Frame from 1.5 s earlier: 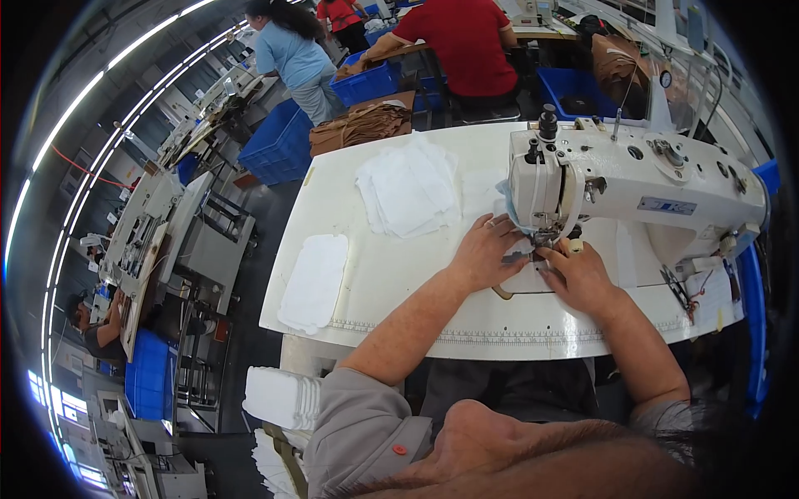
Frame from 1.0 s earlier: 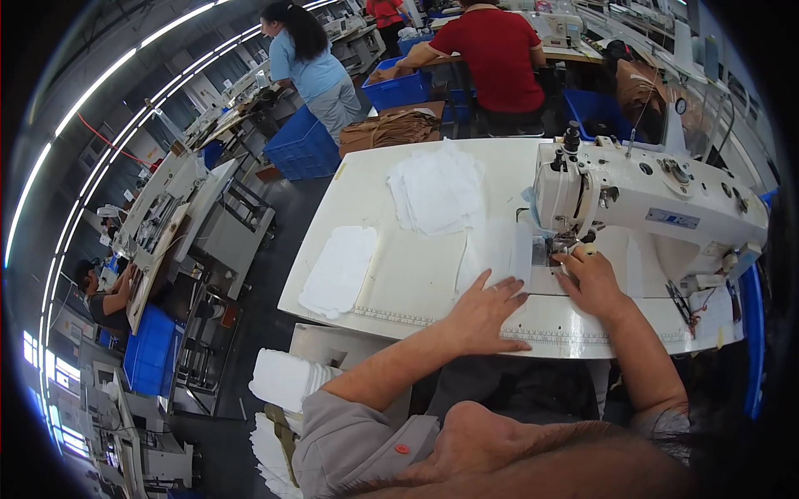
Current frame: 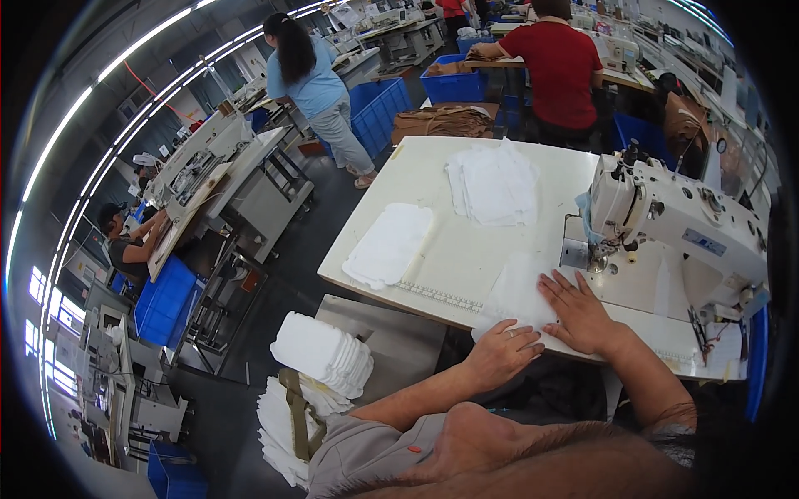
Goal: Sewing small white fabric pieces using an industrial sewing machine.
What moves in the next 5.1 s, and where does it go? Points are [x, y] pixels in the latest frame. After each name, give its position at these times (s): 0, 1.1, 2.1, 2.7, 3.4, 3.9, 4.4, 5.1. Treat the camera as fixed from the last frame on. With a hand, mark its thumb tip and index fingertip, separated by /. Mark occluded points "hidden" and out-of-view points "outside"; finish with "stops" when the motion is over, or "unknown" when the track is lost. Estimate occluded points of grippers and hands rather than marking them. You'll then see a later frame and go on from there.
thin white fabric piece: [517, 299] [528, 314] hidden hidden hidden hidden hidden hidden
thin white fabric piece: [388, 245] [388, 245] [399, 246] [394, 245] [387, 241] [271, 187] [496, 281] [560, 326]
left hand: [533, 358]/[540, 346] [526, 290]/[515, 282] [406, 249]/[401, 238] [407, 248]/[402, 244] [387, 242]/[384, 240] [244, 173]/[247, 171] [484, 291]/[483, 287] [561, 287]/[555, 277]
right hand: [543, 330]/[543, 287] [574, 342]/[585, 310] [570, 342]/[575, 315] [449, 305]/[437, 277] [400, 285]/[400, 242] [400, 286]/[399, 248] [514, 243]/[475, 255] [576, 309]/[584, 294]

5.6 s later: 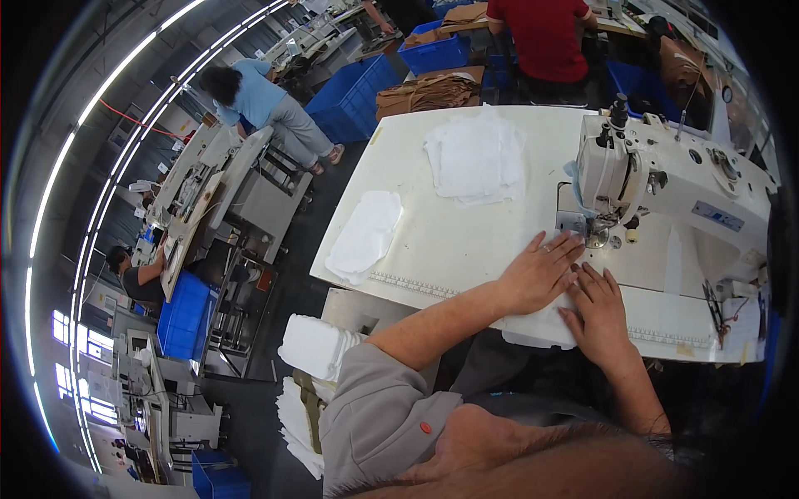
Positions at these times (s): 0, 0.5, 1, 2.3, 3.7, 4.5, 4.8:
narrow white fabric strip: [673, 262] [673, 262] [673, 262] [574, 300] [570, 280] stops
left hand: [572, 277]/[577, 241] [575, 296]/[575, 242] [584, 306]/[586, 244] [564, 262]/[562, 254] [566, 244]/[558, 237] [568, 264]/[575, 247] [570, 264]/[578, 239]
right hand: [564, 315]/[570, 281] [602, 357]/[601, 337] [668, 303]/[679, 282] [581, 362]/[568, 345] [572, 327]/[566, 299] [573, 325]/[568, 299] [576, 320]/[571, 294]

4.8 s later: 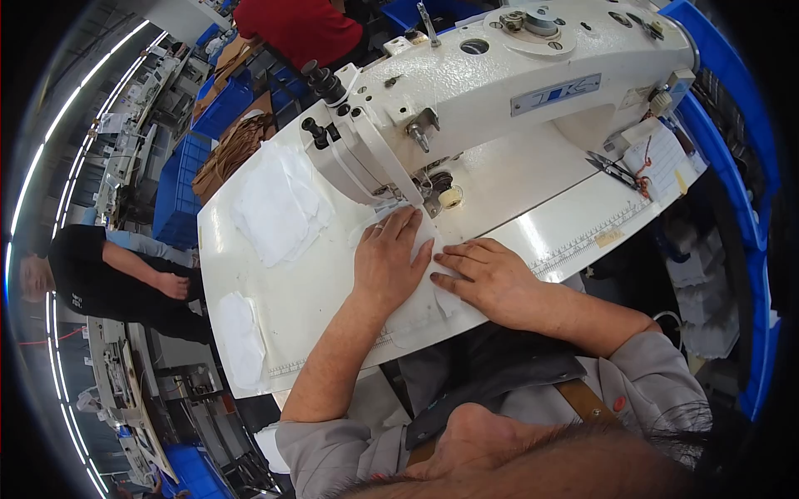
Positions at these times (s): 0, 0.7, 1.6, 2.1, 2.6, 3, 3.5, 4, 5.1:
thin white fabric piece: [406, 289] [402, 279] [417, 274] [416, 267] [403, 266] [396, 231] [385, 209] [341, 175] hidden
narrow white fabric strip: [436, 268] [434, 261] [440, 261] [434, 256] [432, 252] [430, 230] [427, 212] hidden hidden
loose pile of white fabric pieces: [280, 205] [280, 205] [280, 205] [280, 205] [280, 205] [280, 205] [280, 205] [280, 205] [316, 212]
left hand: [424, 244]/[416, 214] [424, 242]/[415, 213] [449, 302]/[455, 293] [449, 308]/[456, 294] [439, 276]/[437, 242] [432, 257]/[429, 224] [422, 240]/[422, 223] [369, 173]/[347, 162] [320, 224]/[288, 208]
right hand: [464, 295]/[441, 276] [460, 292]/[438, 271] [477, 327]/[472, 307] [477, 315]/[472, 291] [472, 310]/[468, 292] [463, 279]/[456, 261] [447, 248]/[437, 219] [445, 236]/[434, 206] [372, 239]/[384, 198]

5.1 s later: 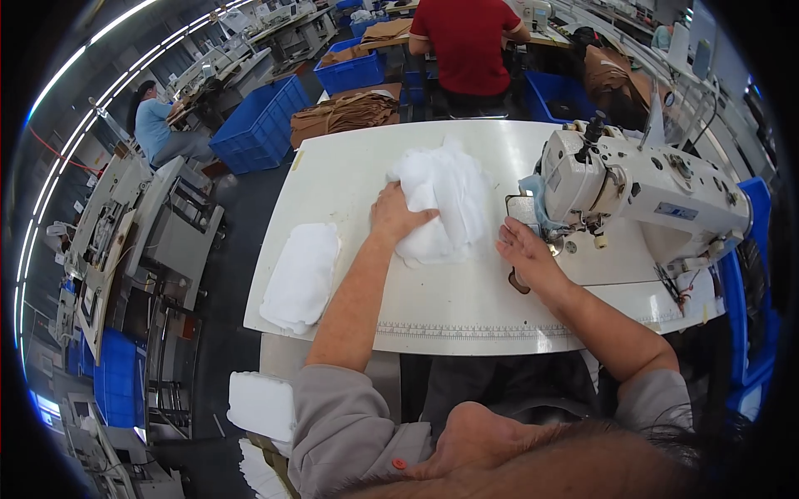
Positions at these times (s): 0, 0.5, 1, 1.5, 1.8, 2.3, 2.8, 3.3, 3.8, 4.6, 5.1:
loose pile of white fabric pieces: [439, 203] [460, 298] [566, 324] [699, 346] hidden hidden hidden hidden hidden hidden hidden
left hand: [436, 216]/[408, 187] [457, 345]/[437, 304] [549, 364]/[534, 307] [655, 373]/[668, 322] [626, 337]/[627, 301] [548, 311]/[552, 282] [537, 358]/[548, 332] [430, 395]/[415, 375] [363, 437]/[350, 430] [356, 452]/[325, 444] outside
right hand: [495, 249]/[505, 225] [521, 301]/[473, 273] [604, 372]/[590, 304] [708, 376]/[726, 348] unknown

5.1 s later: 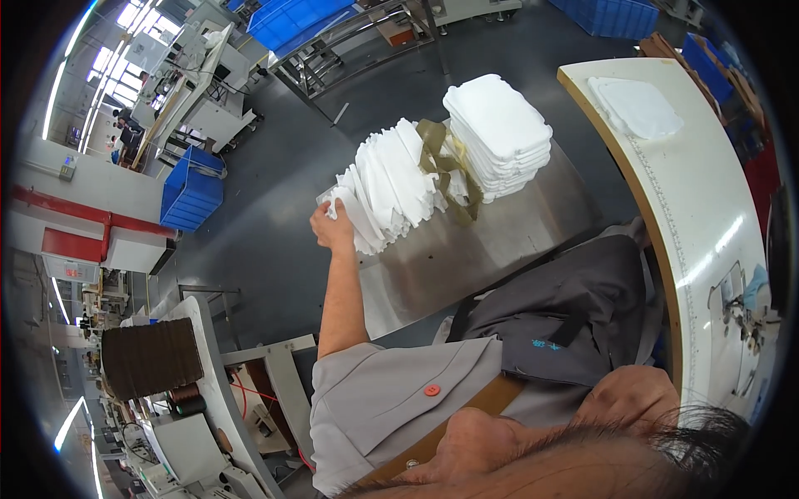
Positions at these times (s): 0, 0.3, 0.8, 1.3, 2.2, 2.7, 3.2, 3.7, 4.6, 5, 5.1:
bundle of white fabric strips: [340, 218] [343, 209] [336, 208] [337, 214] [316, 219] [555, 253] [571, 258] [555, 257] stops
left hand: [341, 198]/[330, 202] [355, 198]/[336, 203] [341, 194]/[335, 195] [331, 191]/[336, 200] [308, 202]/[316, 203] [565, 248]/[566, 238] [364, 179]/[352, 170] [342, 219]/[327, 220] [359, 227]/[328, 216] [351, 238]/[324, 232] [348, 241]/[323, 236]
right hand: [600, 452]/[588, 441] [571, 464]/[553, 444] [564, 466]/[558, 444] [553, 464]/[550, 443] [550, 431]/[543, 418] [540, 283]/[545, 248] [544, 287]/[546, 261] [536, 281]/[536, 269] stops

